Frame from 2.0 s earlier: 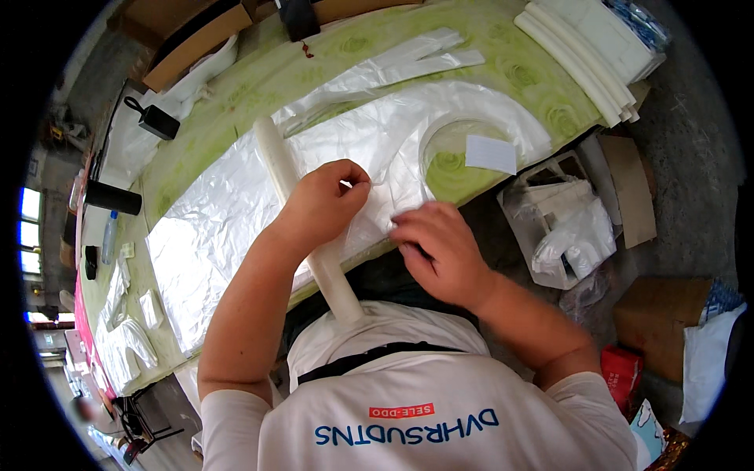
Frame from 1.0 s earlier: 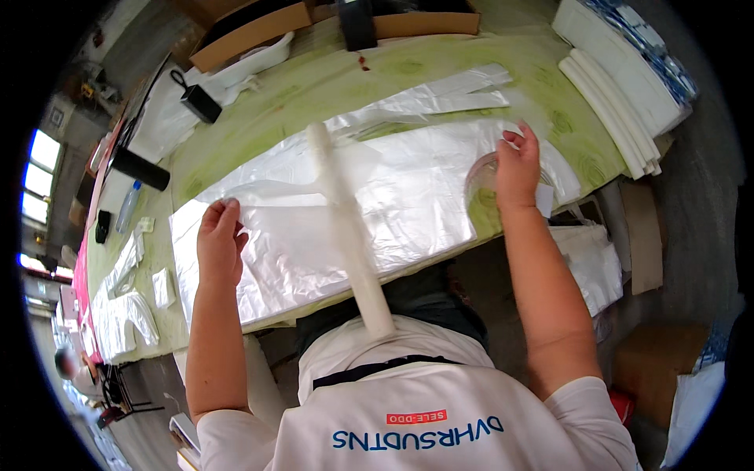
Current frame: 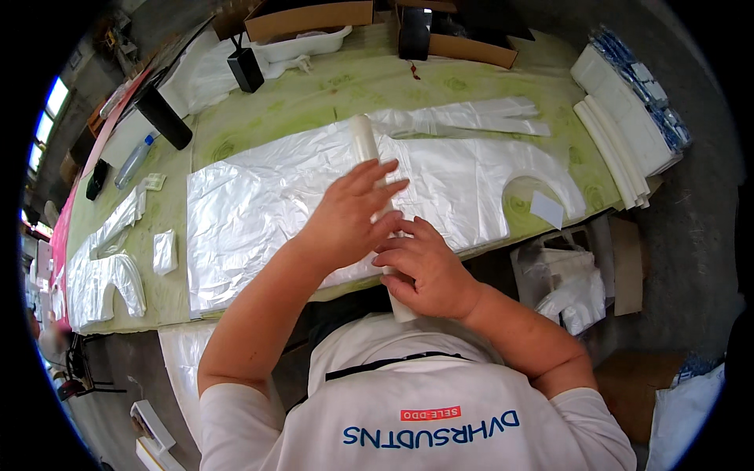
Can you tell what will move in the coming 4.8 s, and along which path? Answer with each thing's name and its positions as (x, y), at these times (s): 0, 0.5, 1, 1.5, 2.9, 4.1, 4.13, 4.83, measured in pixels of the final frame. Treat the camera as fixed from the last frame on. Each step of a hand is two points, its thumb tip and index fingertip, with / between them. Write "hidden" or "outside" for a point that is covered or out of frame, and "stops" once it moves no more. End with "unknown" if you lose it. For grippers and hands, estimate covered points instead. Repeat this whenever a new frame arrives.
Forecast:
cream-colored rolling tube: (382, 217) (331, 229) (334, 227) (331, 230) (229, 250) (318, 228) (319, 229) (320, 236)
thin translucent plastic apron: (336, 206) (324, 202) (326, 186) (321, 188) (225, 221) (305, 204) (306, 207) (304, 217)
left hand: (391, 213)/(402, 188) (344, 239)/(344, 204) (346, 243)/(347, 206) (340, 240)/(340, 203) (247, 266)/(232, 232) (321, 243)/(284, 203) (323, 242)/(289, 202) (279, 180)/(251, 161)
right hand: (394, 280)/(383, 264) (358, 208)/(352, 179) (537, 136)/(556, 126) (394, 169)/(401, 137) (344, 345)/(336, 341) (362, 319)/(355, 259) (364, 317)/(358, 258) (380, 320)/(368, 265)

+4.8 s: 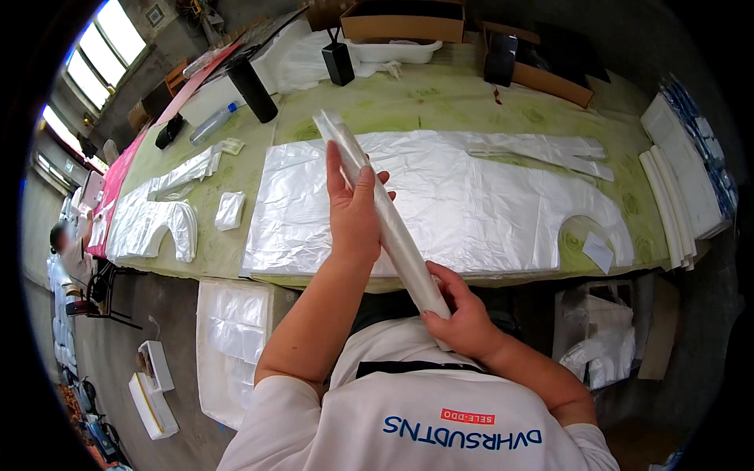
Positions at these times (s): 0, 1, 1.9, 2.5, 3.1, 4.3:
cream-colored rolling tube: (389, 227) (463, 253) (456, 249) (492, 311) (521, 288) (497, 178)
thin translucent plastic apron: (378, 206) (450, 234) (445, 228) (438, 229) stops
left hand: (364, 167)/(339, 145) (420, 170)/(411, 173) (405, 145)/(410, 161) (404, 167)/(398, 164) (431, 294)/(453, 237) (419, 256)/(402, 197)
right hand: (423, 319)/(426, 265) (492, 337)/(498, 286) (487, 331)/(491, 281) (530, 408)/(531, 380) (557, 358)/(565, 326) (440, 235)/(445, 234)

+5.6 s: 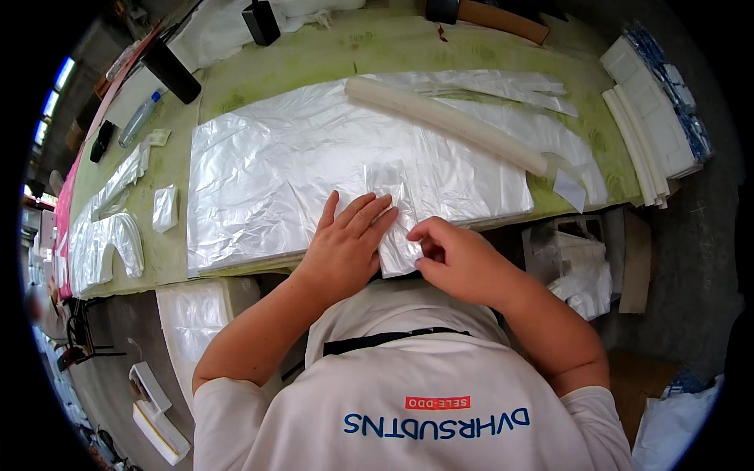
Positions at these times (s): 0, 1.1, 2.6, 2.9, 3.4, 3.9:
cream-colored rolling tube: (450, 120) (450, 120) (450, 120) (450, 120) (446, 117) (412, 169)
thin translucent plastic apron: (394, 220) (393, 197) (251, 251) (176, 251) (173, 245) (171, 253)
left hand: (373, 249)/(391, 210) (400, 226)/(390, 175) (244, 271)/(241, 258) (168, 259)/(169, 252) (178, 267)/(179, 254) (348, 206)/(359, 174)
right hand: (425, 261)/(415, 235) (404, 200)/(413, 188) (399, 257)/(396, 242) (401, 260)/(397, 247) (506, 162)/(502, 132) (424, 241)/(432, 192)

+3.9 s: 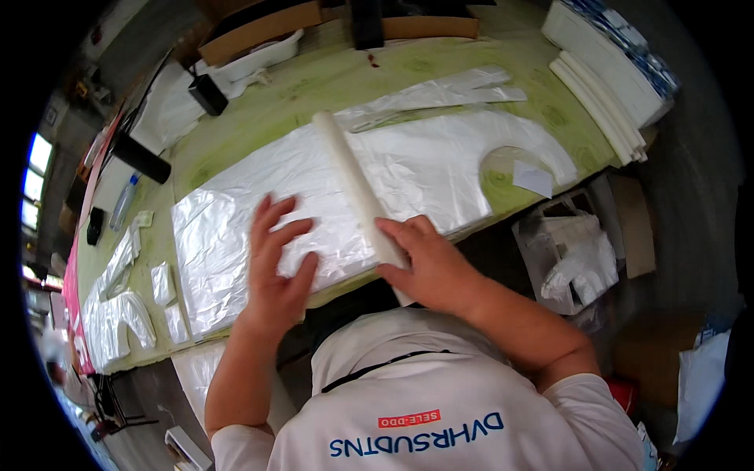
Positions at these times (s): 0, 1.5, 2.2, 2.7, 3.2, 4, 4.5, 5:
cream-colored rolling tube: (364, 205) (359, 209) (352, 209) (324, 229) (303, 238) stops
thin translucent plastic apron: (336, 206) (304, 219) (319, 208) (321, 201) (301, 201) stops
left hand: (307, 257)/(307, 228) (232, 212)/(225, 200) (344, 244)/(328, 196) (346, 224)/(343, 200) (320, 257)/(311, 218) (317, 257)/(310, 219) (313, 247)/(306, 216) (318, 249)/(303, 214)
right hand: (387, 272)/(386, 223) (464, 188)/(465, 161) (376, 288)/(359, 264) (378, 218)/(372, 188) (327, 161)/(338, 130) (387, 175)/(391, 138) (339, 223)/(319, 191) (327, 210)/(312, 172)

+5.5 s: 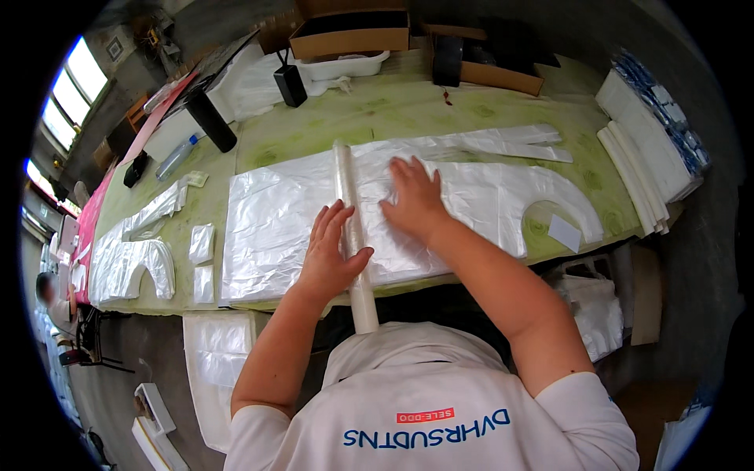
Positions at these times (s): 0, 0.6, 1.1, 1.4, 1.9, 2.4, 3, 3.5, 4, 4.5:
cream-colored rolling tube: (352, 237) (331, 240) (291, 246) (264, 250) (223, 253) (339, 272) (366, 282) (401, 263) (437, 267) (444, 274)
thin translucent plastic apron: (349, 210) (327, 217) (290, 225) (264, 227) (224, 235) (336, 245) (365, 260) (401, 239) (422, 242) (427, 247)
left hand: (365, 251)/(351, 212) (321, 258)/(317, 242) (287, 268)/(290, 251) (261, 269)/(257, 239) (240, 269)/(215, 236) (326, 271)/(315, 243) (386, 330)/(335, 279) (408, 313)/(383, 268) (388, 178)/(382, 166) (386, 188)/(375, 195)
right hand: (380, 205)/(391, 168) (371, 303)/(359, 295) (386, 330)/(374, 324) (393, 327)/(382, 320) (401, 325)/(391, 319) (403, 312)/(394, 298) (379, 310)/(377, 315) (408, 296)/(398, 291) (461, 318)/(465, 292) (471, 325)/(474, 297)

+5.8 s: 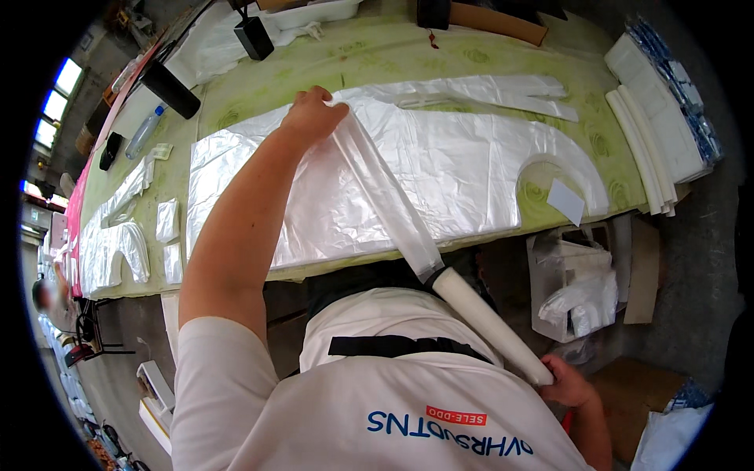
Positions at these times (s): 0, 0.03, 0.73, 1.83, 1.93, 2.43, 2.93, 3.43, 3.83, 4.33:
cream-colored rolling tube: (491, 326) (495, 321) (419, 152) (435, 131) stops
thin translucent plastic apron: (384, 192) (384, 192) (378, 232) (360, 189) (362, 192) (383, 244) (380, 218) (381, 211) (372, 217) (373, 291)
left hand: (334, 108)/(325, 97) (330, 104)/(319, 91) (370, 267)/(401, 248) (365, 232)/(352, 180) (384, 239)/(375, 180) (356, 264)/(392, 227) (353, 236)/(357, 215) (380, 237)/(377, 195) (373, 284)/(366, 260) (358, 277)/(358, 264)
right hand: (535, 393)/(537, 367) (535, 390)/(537, 364) (486, 186)/(492, 160) (379, 202)/(391, 180) (381, 202)/(393, 178) (406, 264)/(402, 235) (407, 234)/(404, 227) (397, 212)/(403, 202) (396, 229)/(385, 196) (383, 275)/(382, 258)

